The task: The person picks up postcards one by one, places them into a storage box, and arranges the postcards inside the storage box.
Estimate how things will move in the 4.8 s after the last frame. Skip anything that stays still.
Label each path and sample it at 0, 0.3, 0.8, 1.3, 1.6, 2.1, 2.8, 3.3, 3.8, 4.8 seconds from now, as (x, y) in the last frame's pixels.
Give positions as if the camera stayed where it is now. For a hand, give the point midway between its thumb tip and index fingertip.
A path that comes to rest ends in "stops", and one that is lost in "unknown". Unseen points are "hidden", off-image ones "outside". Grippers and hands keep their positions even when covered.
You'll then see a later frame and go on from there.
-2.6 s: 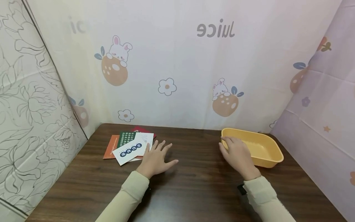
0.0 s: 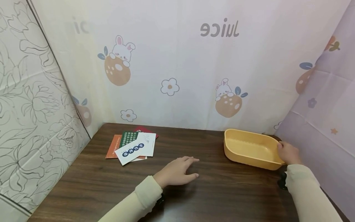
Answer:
yellow plastic storage box: (255, 149) (254, 149) (251, 149) (246, 150) (242, 152) (234, 153) (225, 153) (217, 155) (210, 157) (198, 160)
left hand: (205, 168) (208, 168) (211, 169) (211, 169) (207, 169) (203, 168) (195, 165) (186, 161) (179, 158) (167, 150)
right hand: (287, 143) (288, 144) (285, 145) (280, 145) (273, 143) (266, 144) (257, 145) (249, 145) (240, 147) (230, 153)

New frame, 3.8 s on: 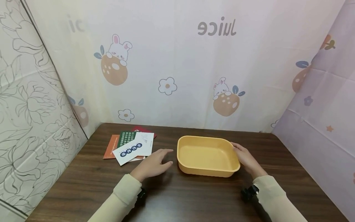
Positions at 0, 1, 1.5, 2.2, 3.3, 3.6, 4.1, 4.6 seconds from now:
yellow plastic storage box: (208, 156) (196, 159) stops
left hand: (178, 157) (165, 149) (157, 146) (139, 141) (134, 147) (136, 148) stops
right hand: (238, 145) (228, 151) stops

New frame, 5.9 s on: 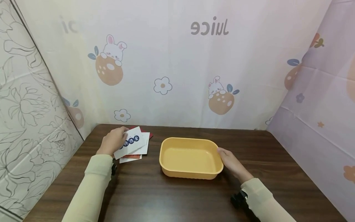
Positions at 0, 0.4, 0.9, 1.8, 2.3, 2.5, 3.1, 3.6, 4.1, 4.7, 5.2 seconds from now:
white postcard with blue circles: (129, 142) (133, 135) (141, 130) (159, 131) (172, 132) (175, 133) (185, 143) (189, 152) (191, 158) stops
left hand: (132, 133) (135, 125) (144, 120) (162, 121) (177, 122) (181, 123) (192, 133) (197, 143) (198, 149) (199, 152) (198, 154)

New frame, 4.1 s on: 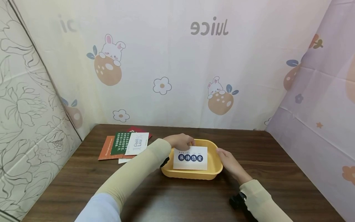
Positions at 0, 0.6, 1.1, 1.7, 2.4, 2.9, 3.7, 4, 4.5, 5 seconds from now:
left hand: (197, 149) (198, 152) (197, 154) (196, 154) (193, 141) (183, 131) (156, 131) (151, 133) (140, 139) (139, 139)

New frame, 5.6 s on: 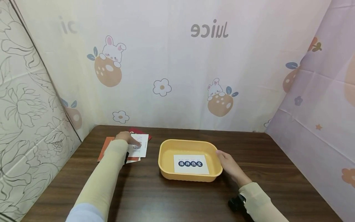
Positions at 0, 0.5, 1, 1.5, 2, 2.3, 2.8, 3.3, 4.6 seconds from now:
white Good Luck postcard: (137, 146) (137, 146) (137, 144) (137, 143) (138, 140) (140, 138) (149, 131) (156, 132) (180, 142)
left hand: (140, 143) (139, 144) (137, 142) (137, 139) (139, 132) (141, 128) (151, 122) (159, 121) (185, 133)

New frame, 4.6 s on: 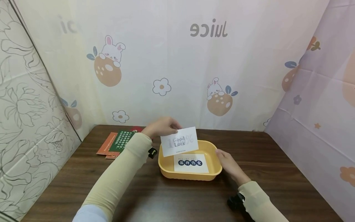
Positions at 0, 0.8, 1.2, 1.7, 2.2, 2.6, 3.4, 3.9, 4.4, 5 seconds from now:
white Good Luck postcard: (179, 141) (187, 149) (190, 153) (191, 156) (191, 159) (191, 161) stops
left hand: (185, 132) (193, 140) (197, 144) (197, 147) (196, 151) (197, 155) (196, 157) (195, 157) (201, 151) (194, 136)

